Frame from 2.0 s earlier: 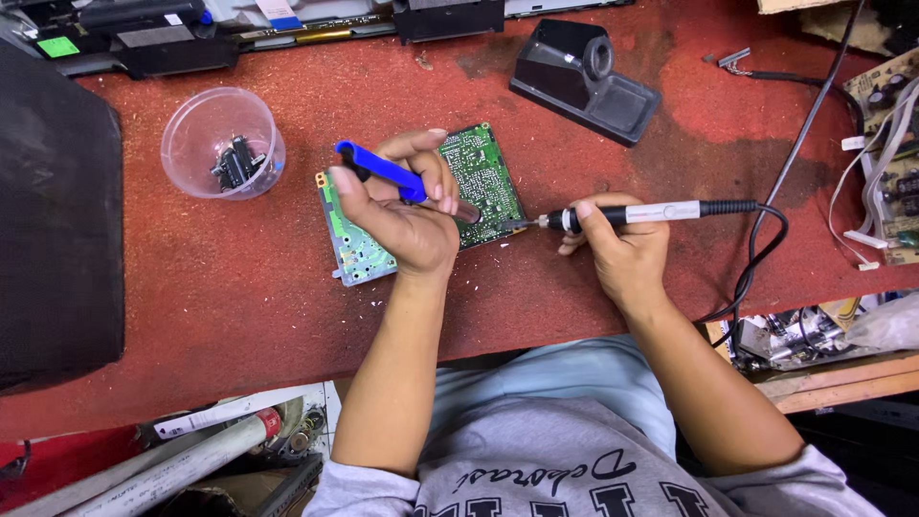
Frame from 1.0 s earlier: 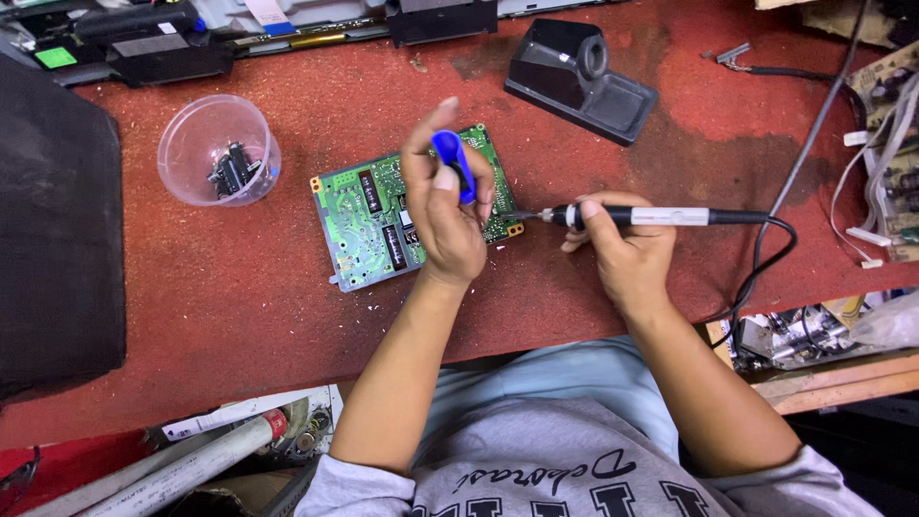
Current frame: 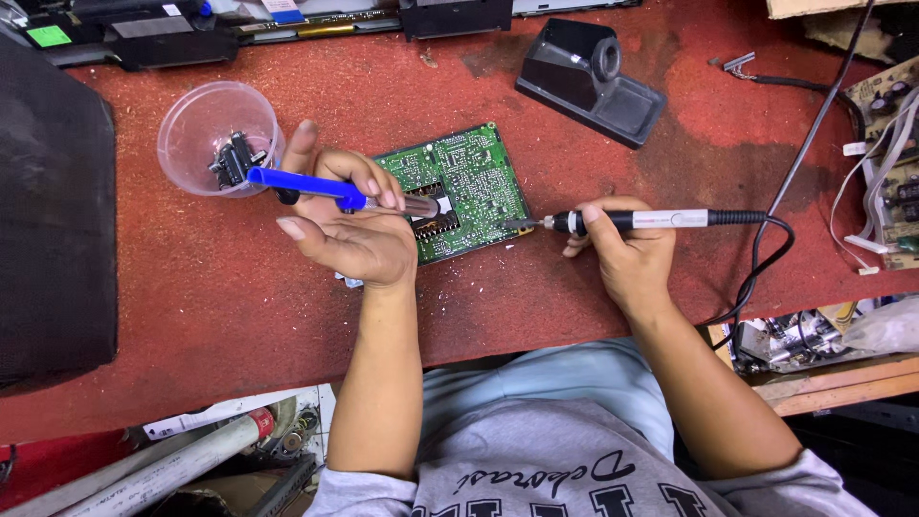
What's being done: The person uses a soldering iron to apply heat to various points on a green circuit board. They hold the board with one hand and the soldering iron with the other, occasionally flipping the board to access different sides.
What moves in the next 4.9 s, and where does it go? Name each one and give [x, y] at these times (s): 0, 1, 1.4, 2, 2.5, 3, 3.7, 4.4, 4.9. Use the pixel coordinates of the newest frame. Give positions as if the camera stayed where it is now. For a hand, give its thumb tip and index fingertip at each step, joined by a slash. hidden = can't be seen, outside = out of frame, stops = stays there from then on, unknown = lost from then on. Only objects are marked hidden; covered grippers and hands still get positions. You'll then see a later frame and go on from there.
black and white soldering iron: [635, 220] [635, 229] [649, 223] [671, 221] [677, 220] [664, 223] [626, 232] [633, 225] [634, 229]
blue and silver desoldering pump: [352, 197] [349, 198] [377, 192] [454, 183] [481, 176] [471, 176] [412, 200] [405, 253] [403, 265]
left hand: [275, 222]/[304, 128] [274, 224]/[308, 131] [293, 195]/[352, 118] [395, 159]/[474, 116] [457, 144]/[513, 92] [451, 145]/[430, 72] [443, 198]/[419, 164] [455, 264]/[418, 188] [462, 258]/[414, 217]
right hand: [573, 212]/[574, 210] [575, 225]/[578, 223] [585, 213]/[586, 212] [608, 200]/[612, 202] [633, 200]/[626, 201] [619, 202]/[613, 205] [567, 229]/[573, 224] [573, 219]/[578, 218] [574, 221]/[577, 220]

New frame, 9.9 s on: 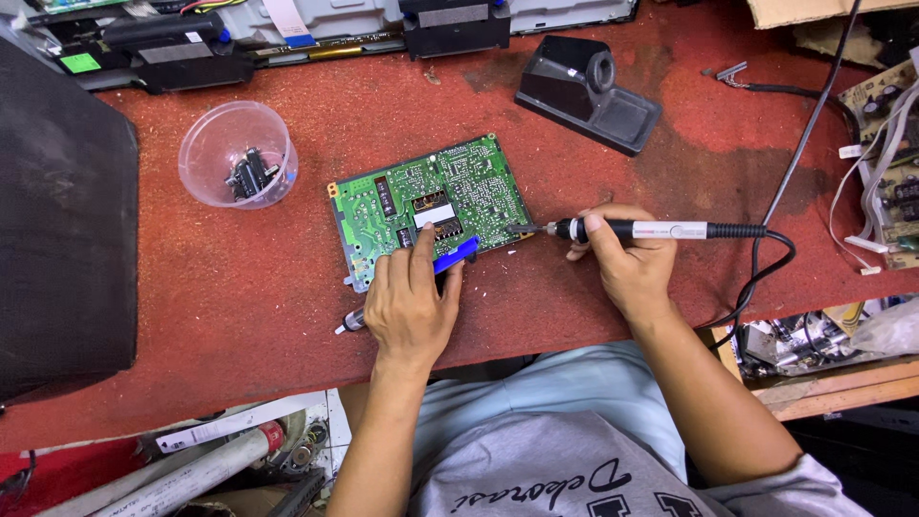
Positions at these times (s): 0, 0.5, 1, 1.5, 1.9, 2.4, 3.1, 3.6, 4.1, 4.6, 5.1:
black and white soldering iron: [635, 230] [634, 229] [635, 226] [690, 213] [673, 186] [584, 173] [582, 189] [580, 194] [579, 202] [578, 224] [581, 250]
blue and silver desoldering pump: [411, 281] [410, 283] [410, 282] [399, 278] [362, 226] [422, 276] [395, 282] stops
green circuit board: [431, 210] [431, 210] [430, 209] [425, 201] [412, 205] [403, 194] [406, 201] [407, 204] [406, 209] [405, 220] [409, 228]
left hand: [458, 256]/[428, 229] [457, 257]/[428, 229] [457, 257]/[429, 229] [440, 249]/[422, 233] [406, 191]/[401, 197] [507, 303]/[457, 258] [497, 201]/[481, 202] [492, 200]/[486, 210] [490, 206]/[486, 217] [482, 237]/[501, 229] [490, 241]/[502, 238]
right hand: [576, 224]/[580, 222] [578, 223]/[581, 221] [575, 220]/[580, 219] [655, 194]/[646, 202] [632, 167]/[652, 136] [526, 163]/[545, 122] [523, 175]/[542, 142] [526, 175]/[544, 141] [527, 183]/[545, 151] [532, 202]/[549, 171] [533, 225]/[552, 199]

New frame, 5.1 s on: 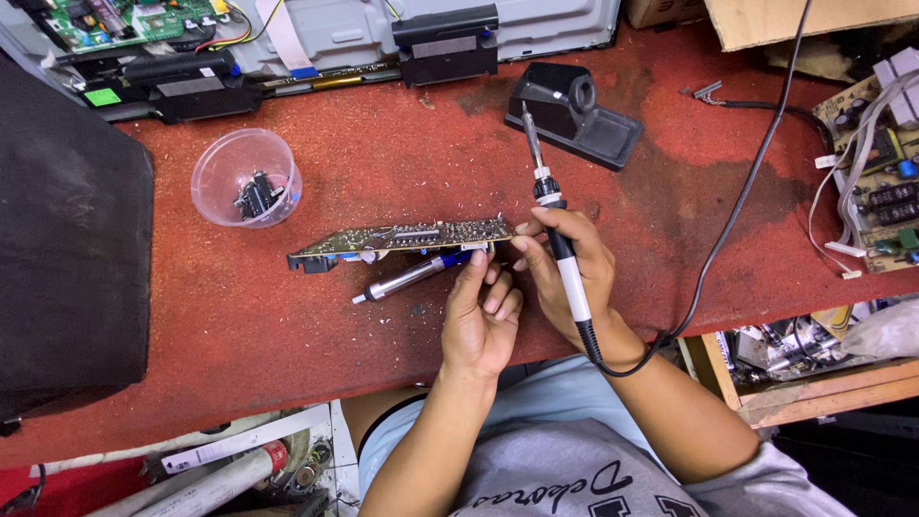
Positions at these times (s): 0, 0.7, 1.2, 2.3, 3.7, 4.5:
black and white soldering iron: [566, 258] [659, 243] [615, 228] [641, 184] [543, 221] [533, 214]
green circuit board: [405, 241] [419, 269] [434, 268] [436, 265] [385, 238] [376, 224]
left hand: [482, 252]/[493, 250] [488, 278]/[481, 283] [501, 279]/[503, 282] [501, 291]/[506, 291] [464, 228]/[479, 226] [461, 230]/[473, 229]
right hand: [520, 235]/[536, 211] [631, 231]/[628, 191] [583, 219]/[567, 196] [598, 188]/[592, 207] [479, 203]/[490, 177] [480, 196]/[490, 169]

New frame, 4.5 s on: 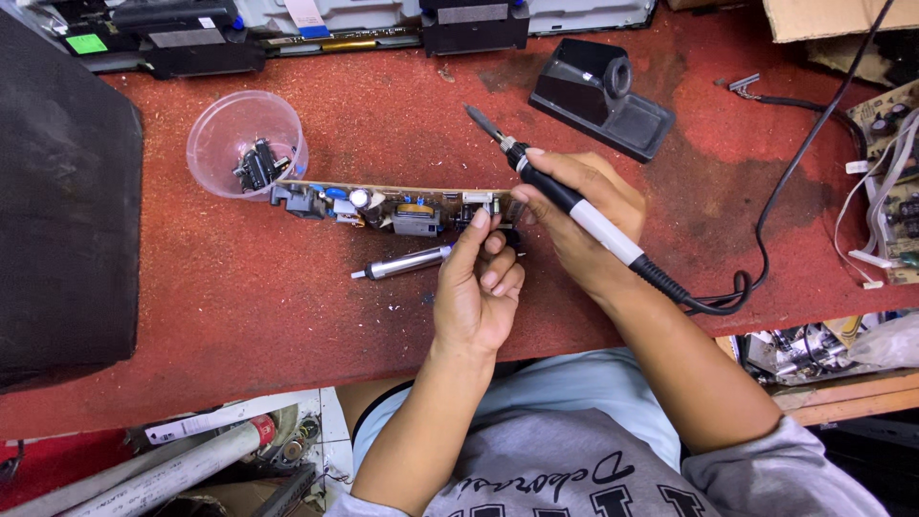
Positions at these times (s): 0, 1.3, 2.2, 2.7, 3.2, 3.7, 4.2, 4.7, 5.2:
black and white soldering iron: [576, 208] [587, 322] [658, 192] [658, 195] [661, 205] [652, 214] [654, 232] [659, 199] [659, 229]
green circuit board: [398, 207] [418, 271] [430, 268] [430, 268] [432, 267] [424, 260] stops
left hand: [486, 217]/[499, 217] [496, 299]/[502, 305] [497, 286]/[511, 292] [497, 285]/[510, 291] [496, 286]/[512, 293] [491, 282]/[504, 288] stops
right hand: [518, 184]/[534, 156] [530, 292]/[538, 281] [606, 195]/[597, 206] [603, 197]/[596, 208] [598, 206]/[600, 218] [585, 217]/[587, 221] [590, 233]/[591, 229] [600, 201]/[593, 209] [596, 224]/[596, 223]

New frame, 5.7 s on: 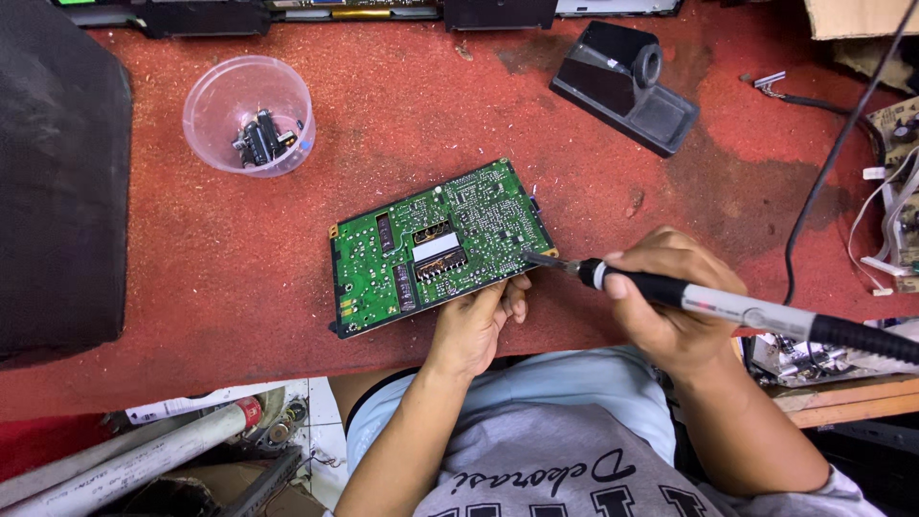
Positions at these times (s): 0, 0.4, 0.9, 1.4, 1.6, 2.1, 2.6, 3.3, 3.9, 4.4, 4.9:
black and white soldering iron: [686, 296] [679, 298] [669, 311] [671, 267] [631, 242] [641, 229] [705, 209] [678, 203] stops
green circuit board: [439, 248] [440, 248] [441, 249] [441, 236] [440, 227] [451, 173] [450, 179] [455, 172] [455, 168] [466, 164] [463, 163]
left hand: [504, 271]/[515, 275] [505, 271]/[515, 274] [507, 271]/[517, 274] [507, 249]/[519, 254] [507, 227]/[524, 239] [510, 212]/[514, 215] [516, 227]/[511, 230] [503, 221]/[517, 219] [498, 218]/[502, 229] [509, 241]/[501, 229] [488, 221]/[486, 224]
right hand: [606, 277]/[613, 262] [597, 279]/[606, 264] [591, 288]/[596, 269] [609, 247]/[624, 219] [573, 225]/[588, 197] [582, 214]/[597, 190] [650, 190]/[646, 175] [628, 188]/[642, 180] [635, 180]/[654, 178] [631, 180]/[647, 180] [628, 183]/[644, 184]

